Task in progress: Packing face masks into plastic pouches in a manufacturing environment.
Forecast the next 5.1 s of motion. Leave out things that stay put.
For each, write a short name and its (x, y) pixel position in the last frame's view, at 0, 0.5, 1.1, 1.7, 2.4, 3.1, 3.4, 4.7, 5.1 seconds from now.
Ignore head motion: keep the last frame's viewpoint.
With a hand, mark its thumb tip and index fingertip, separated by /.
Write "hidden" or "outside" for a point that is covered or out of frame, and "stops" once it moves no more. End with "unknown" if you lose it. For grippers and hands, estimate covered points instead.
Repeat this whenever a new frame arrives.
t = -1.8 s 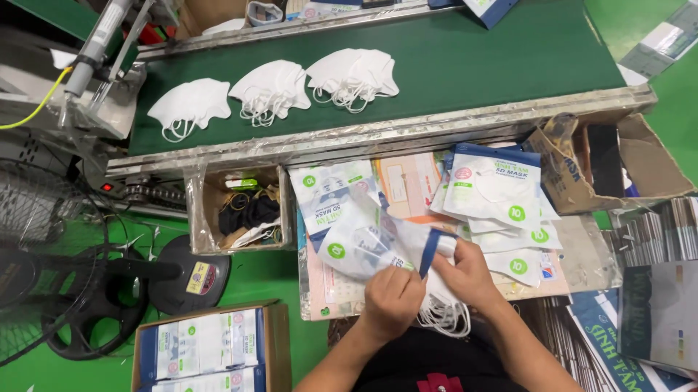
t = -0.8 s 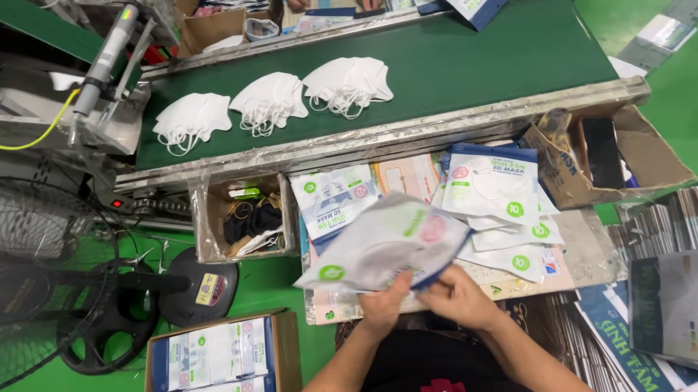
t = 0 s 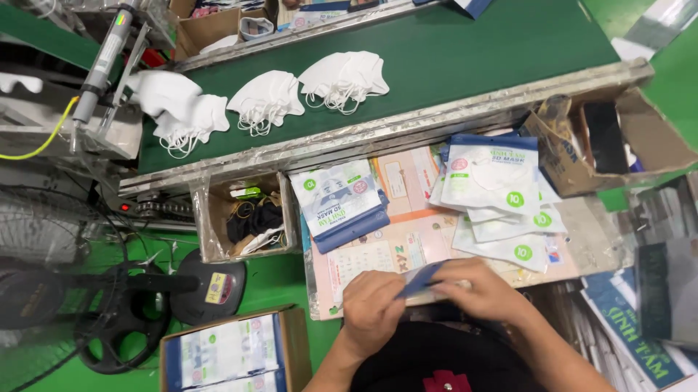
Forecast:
white and blue mask pouch: (420, 283) (434, 304) (452, 175) (482, 187) hidden hidden hidden hidden hidden
bunch of filled mask pouches: (491, 180) (491, 180) (491, 180) (500, 181) (462, 219) (662, 217) outside hidden hidden
stack of white masks: (265, 100) (265, 100) (265, 100) (265, 100) (265, 100) (265, 100) (265, 100) (344, 78) (459, 213)
left hand: (403, 294)/(402, 284) (411, 302)/(409, 299) (433, 175)/(430, 178) (470, 200)/(455, 191) (443, 255)/(430, 213) (521, 252)/(524, 234) (512, 261)/(515, 245) (349, 89)/(350, 82) (456, 238)/(456, 221)
right hand: (444, 290)/(435, 285) (468, 279)/(470, 282) (542, 185)/(546, 182) (519, 218)/(538, 189) (462, 263)/(458, 240) (695, 257)/(687, 234) outside (697, 299)/(687, 289) (477, 224)/(474, 192)

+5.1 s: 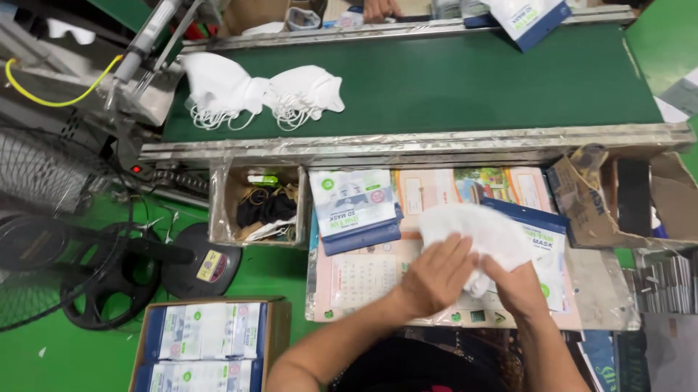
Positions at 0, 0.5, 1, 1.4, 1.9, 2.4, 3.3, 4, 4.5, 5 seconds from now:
stack of white masks: (477, 242) (442, 271) (423, 278) (449, 324) (446, 271) (447, 284) (422, 268) hidden hidden hidden
white and blue mask pouch: (353, 207) (353, 207) (353, 207) (353, 207) (361, 214) (436, 226) (420, 248) (443, 271) (436, 280) (507, 250)
left hand: (469, 266)/(473, 249) (419, 281)/(422, 259) (418, 287)/(408, 253) (363, 249)/(368, 236) (365, 257)/(369, 252) (422, 274)/(414, 277) (435, 285)/(433, 269) (467, 328)/(455, 293) (405, 272)/(409, 265) (452, 203)/(448, 171)
right hand: (493, 257)/(493, 223) (447, 277)/(462, 243) (438, 289)/(432, 275) (451, 310)/(430, 289) (453, 261)/(449, 245) (454, 272)/(455, 255) (447, 286)/(437, 273) (472, 292)/(463, 284) (483, 284)/(491, 256) (565, 243)/(562, 236)

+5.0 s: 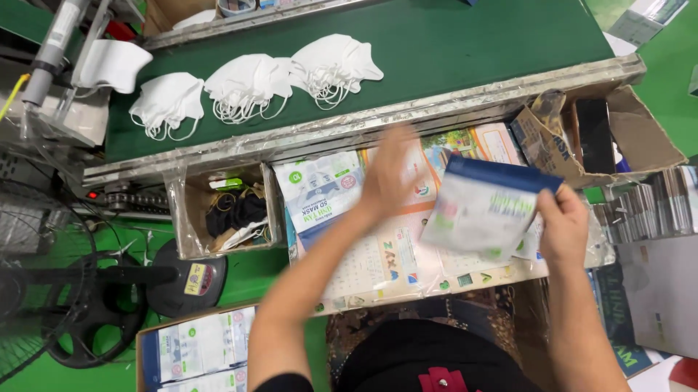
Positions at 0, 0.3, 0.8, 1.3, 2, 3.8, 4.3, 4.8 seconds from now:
white and blue mask pouch: (487, 209) (497, 176) stops
stack of white masks: (335, 68) (343, 48) (442, 165) (401, 301) (479, 228) (617, 298) (545, 271) hidden
white and blue mask pouch: (320, 194) (320, 194) (320, 194) (320, 194) (320, 194) hidden (428, 205) (414, 204)
left hand: (424, 172)/(415, 139) (368, 77)/(348, 48) (445, 201)/(450, 177) (408, 265)/(414, 245) (405, 265)/(399, 234) unknown
right hand: (544, 194)/(540, 186) (557, 222)/(578, 194) (484, 222)/(482, 196) (433, 264)/(428, 240) (424, 263)/(422, 236) (451, 245)/(447, 218) (425, 246)/(433, 237) (421, 247)/(414, 236)

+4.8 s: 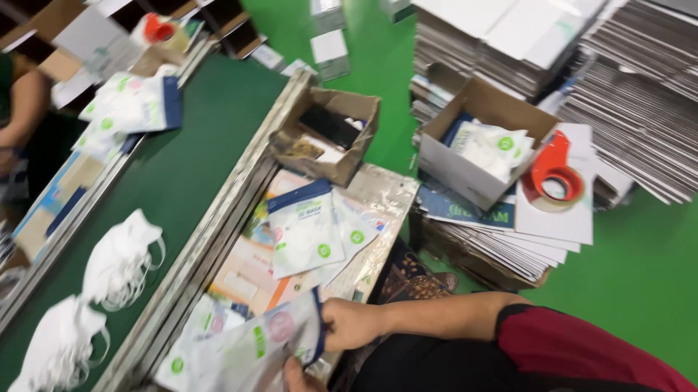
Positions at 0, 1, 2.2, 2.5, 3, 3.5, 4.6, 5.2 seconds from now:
white and blue mask pouch: (260, 346) (333, 354) (317, 255) stops
stack of white masks: (120, 259) (120, 259) (278, 207) (344, 264) (355, 297) (358, 315) (375, 273) (376, 277)
white and blue mask pouch: (202, 332) (202, 332) (202, 332) (202, 332) (202, 332) (202, 332) (238, 374) (265, 345)
right hand: (314, 351)/(303, 347) (351, 309)/(344, 304) (301, 271)/(284, 241) (303, 302)/(290, 287) (306, 349)/(277, 317) (321, 347)/(292, 342) (310, 315)/(303, 303) (307, 309)/(301, 302)

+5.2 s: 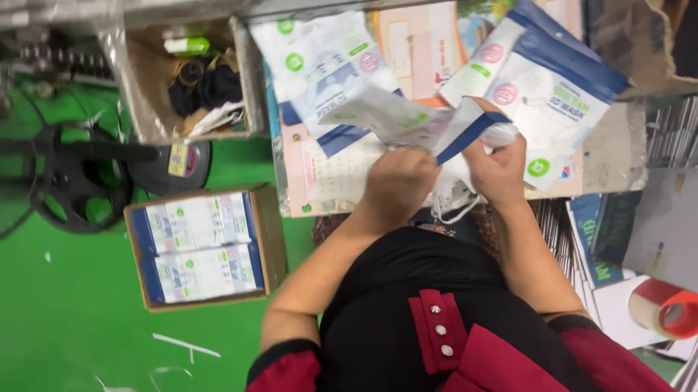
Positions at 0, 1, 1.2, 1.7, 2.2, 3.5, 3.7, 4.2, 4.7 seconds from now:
stack of white masks: (469, 147) (387, 148) hidden hidden hidden hidden hidden hidden hidden
white and blue mask pouch: (409, 122) (388, 114) (398, 126) (446, 182) (555, 72) stops
stack of white masks: outside outside outside outside outside (392, 120) (395, 114) (384, 110) (469, 101)
white and blue mask pouch: (338, 87) (338, 87) (338, 87) (338, 87) (338, 87) (338, 87) (338, 87) (338, 87) (275, 57)
left hand: (433, 175)/(427, 176) (399, 165)/(393, 144) (406, 179)/(409, 166) (380, 196)/(376, 189) outside (372, 137)/(380, 98) (368, 137)/(373, 108) (372, 132)/(359, 100) (334, 120)/(337, 96)
right hand: (463, 132)/(465, 119) (415, 188)/(404, 171) (412, 176)/(401, 161) (461, 188)/(478, 162) (630, 51)/(639, 40) (411, 133)/(395, 98) (396, 137)/(399, 82) (391, 133)/(384, 96) (454, 103)/(445, 83)

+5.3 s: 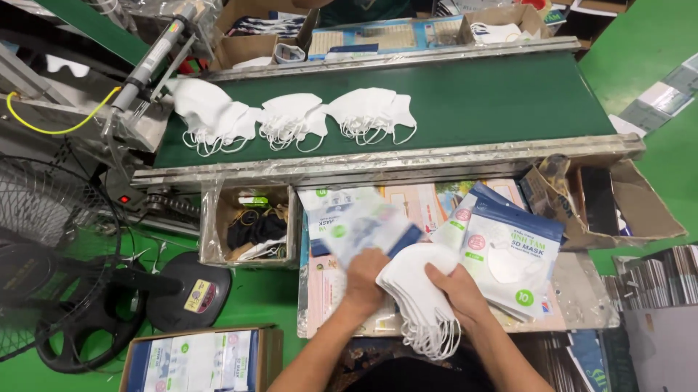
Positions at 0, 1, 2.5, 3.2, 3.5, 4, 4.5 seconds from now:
stack of white masks: (420, 289) (408, 258) hidden hidden hidden hidden hidden
white and blue mask pouch: (369, 231) (405, 235) (432, 290) (456, 289) (503, 257) stops
stack of white masks: (292, 119) (292, 119) (292, 119) (292, 119) (292, 119) (410, 108) (397, 287)
left hand: (388, 268)/(385, 269) (413, 272)/(405, 254) (394, 290)/(397, 281) (413, 266)/(412, 249) (410, 175)/(411, 129) (397, 129)/(400, 112) (401, 307)/(391, 271)
right hand: (430, 265)/(424, 254) (443, 283)/(440, 269) (469, 285)/(476, 260) (481, 283)/(487, 258) (545, 272)/(590, 240) (526, 285)/(533, 250) (429, 285)/(424, 272)

